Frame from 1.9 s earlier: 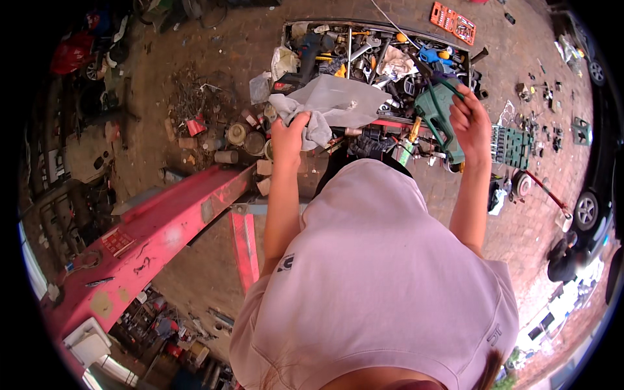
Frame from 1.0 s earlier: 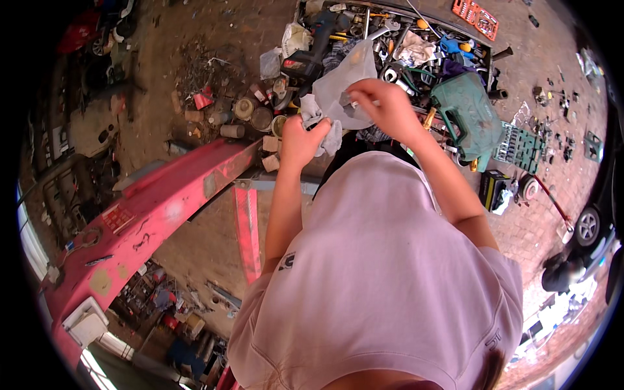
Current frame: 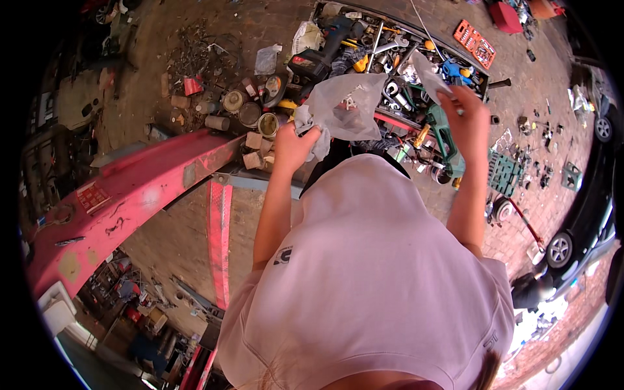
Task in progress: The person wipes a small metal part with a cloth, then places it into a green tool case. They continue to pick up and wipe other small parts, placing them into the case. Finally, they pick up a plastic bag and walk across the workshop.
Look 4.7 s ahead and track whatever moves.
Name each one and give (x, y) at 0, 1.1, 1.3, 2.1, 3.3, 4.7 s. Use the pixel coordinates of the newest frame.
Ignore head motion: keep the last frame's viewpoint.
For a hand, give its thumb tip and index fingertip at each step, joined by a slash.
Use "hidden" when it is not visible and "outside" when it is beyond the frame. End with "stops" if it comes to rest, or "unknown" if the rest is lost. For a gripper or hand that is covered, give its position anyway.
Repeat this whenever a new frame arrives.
grey wiping cloth: (314, 133) (266, 146) (207, 167) (166, 217) (216, 162) (231, 167)
large translucent plastic bag: (347, 105) (338, 119) (298, 136) (223, 154) (230, 107) (233, 111)
small clear plastic bag: (429, 76) (404, 125) (411, 101) stops
left hand: (318, 127)/(313, 128) (259, 148)/(257, 139) (212, 164)/(215, 154) (142, 215)/(143, 196) (204, 154)/(209, 147) (214, 155)/(221, 150)
right hand: (442, 96)/(446, 91) (402, 119)/(404, 114) (380, 121)/(383, 119) (271, 141)/(266, 105) (352, 80)/(363, 70) (422, 83)/(423, 82)

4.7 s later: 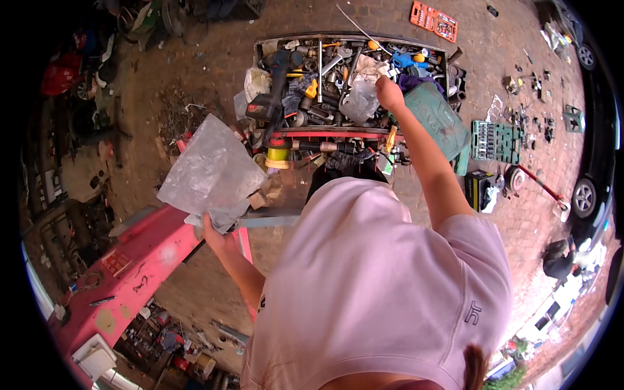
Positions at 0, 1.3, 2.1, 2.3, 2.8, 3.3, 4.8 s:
grey wiping cloth: (222, 218) (238, 240) (215, 216) (213, 226) (202, 242) (218, 218) (237, 225)
large translucent plastic bag: (211, 171) (217, 200) (215, 171) (210, 184) (202, 199) (219, 167) (226, 175)
blue air blow gun with long nozzle: (406, 60) (393, 76) (417, 196) (407, 190) (413, 166) (415, 160) hidden
left hand: (205, 213)/(210, 207) (219, 240)/(223, 232) (199, 212)/(205, 202) (197, 222)/(202, 213) (191, 237)/(194, 227) (204, 212)/(208, 202) (223, 222)/(225, 214)
right hand: (378, 86)/(379, 84) (412, 63)/(412, 62) (435, 196)/(432, 195) (423, 186)/(420, 186) (427, 160)/(426, 161) (425, 159)/(424, 153) (366, 107)/(370, 94)

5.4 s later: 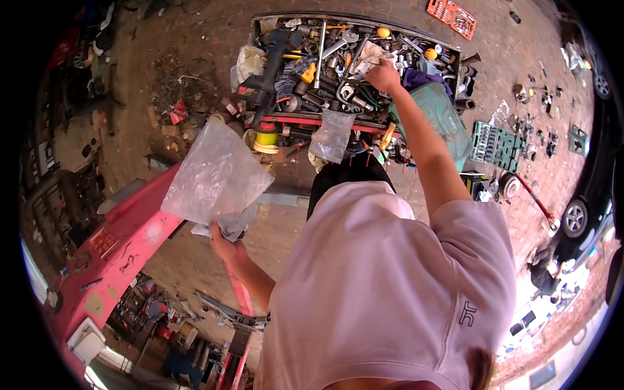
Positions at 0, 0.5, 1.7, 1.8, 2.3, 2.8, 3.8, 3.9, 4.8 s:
grey wiping cloth: (232, 222) (218, 201) (210, 196) (209, 206) (215, 225) (220, 233) (223, 237) (225, 238) (231, 234)
large translucent plastic bag: (215, 175) (210, 147) (199, 143) (199, 152) (199, 177) (205, 183) (208, 189) stops
green-handled pliers: (364, 92) (364, 92) (364, 92) (365, 90) (358, 78) (354, 62) (358, 55) (360, 51) (354, 72)
crumpled stained white rag: (371, 58) (433, 67) hidden hidden hidden hidden hidden hidden hidden
left hand: (212, 222)/(218, 214) (201, 196)/(207, 188) (195, 189)/(197, 181) (196, 199)/(197, 191) (200, 221)/(205, 212) (205, 230)/(207, 220) (208, 235)/(213, 225) (208, 236)/(213, 226) (216, 229)/(219, 221)
right hand: (367, 75)/(371, 73) (448, 76)/(443, 70) (374, 110)/(380, 99) (371, 93)/(375, 85) (365, 83)/(366, 79) (363, 64)/(376, 66) (361, 60)/(374, 62) (360, 59)/(373, 59) (356, 73)/(355, 75)

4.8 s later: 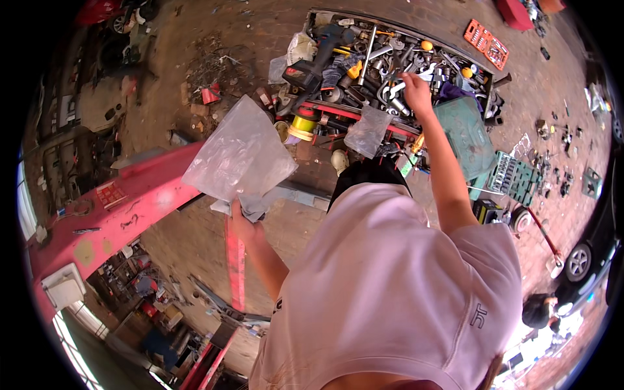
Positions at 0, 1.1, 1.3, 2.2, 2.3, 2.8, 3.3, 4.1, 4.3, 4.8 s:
grey wiping cloth: (250, 207) (233, 210) (226, 216) (226, 199) (225, 200) (239, 217) (280, 285) (265, 303) (246, 306) (208, 296)
large translucent plastic bag: (240, 154) (255, 162) (249, 166) (245, 157) (244, 162) (238, 193) (270, 258) (250, 290) (232, 293) (194, 282)
small clear plastic bag: (369, 132) (369, 132) (367, 129) (373, 122) (375, 121) (380, 94) (323, 99) (234, 206) (208, 228) (178, 239)
green-handled pliers: (400, 74) (240, 193) (235, 198) (238, 185) (233, 187) (237, 208) (277, 281) (259, 298) (241, 302) (202, 292)
left hand: (235, 198)/(240, 191) (245, 201)/(237, 197) (238, 206)/(234, 202) (239, 191)/(236, 186) (238, 191)/(235, 185) (244, 215)/(244, 210) (279, 283)/(282, 274) (261, 299)/(264, 294) (243, 302)/(246, 298) (206, 292)/(208, 291)
right hand: (402, 75)/(399, 78) (310, 153)/(312, 147) (370, 146)/(378, 135) (379, 142)/(383, 139) (381, 139)/(384, 136) (392, 101)/(395, 96) (336, 96)/(335, 95) (232, 200)/(232, 199) (205, 222)/(204, 220) (169, 232)/(170, 232)

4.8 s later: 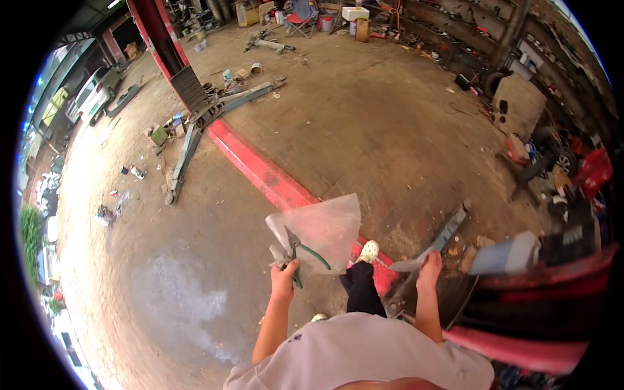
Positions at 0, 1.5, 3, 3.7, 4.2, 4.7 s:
grey wiping cloth: (282, 253) (364, 40) (366, 5) outside stops
large translucent plastic bag: (320, 234) (391, 31) (422, 4) outside outside outside
small clear plastic bag: (409, 263) (409, 31) (419, 10) outside outside outside
green-handled pliers: (296, 248) (366, 37) (365, 3) outside stops
left hand: (295, 262)/(293, 257) (363, 35)/(361, 37) (365, 4)/(364, 4) outside stops
right hand: (429, 251)/(427, 252) (410, 28)/(409, 30) (426, 7)/(424, 7) outside outside outside

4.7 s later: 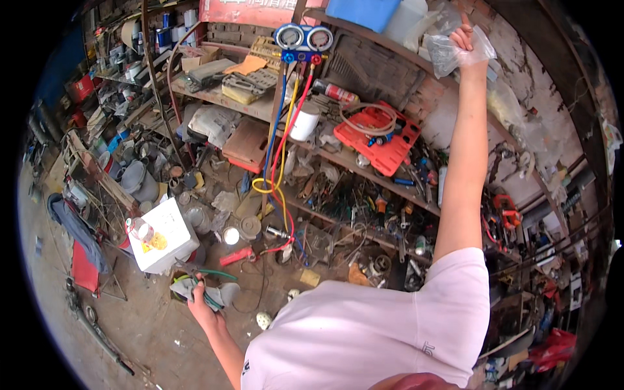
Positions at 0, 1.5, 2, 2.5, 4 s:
grey wiping cloth: (210, 292) (215, 325) (222, 320) (250, 299) (253, 285)
small clear plastic bag: (456, 52) (340, 184) (385, 136) (334, 129) hidden
green-handled pliers: (197, 277) (206, 309) (212, 303) (233, 277) hidden
left hand: (200, 285)/(198, 276) (210, 319)/(204, 308) (215, 313)/(208, 302) (240, 294)/(234, 282) (231, 287)/(244, 275)
right hand: (477, 28)/(461, 15) (358, 172)/(352, 176) (392, 129)/(389, 130) (341, 137)/(336, 139) (332, 207)/(333, 211)

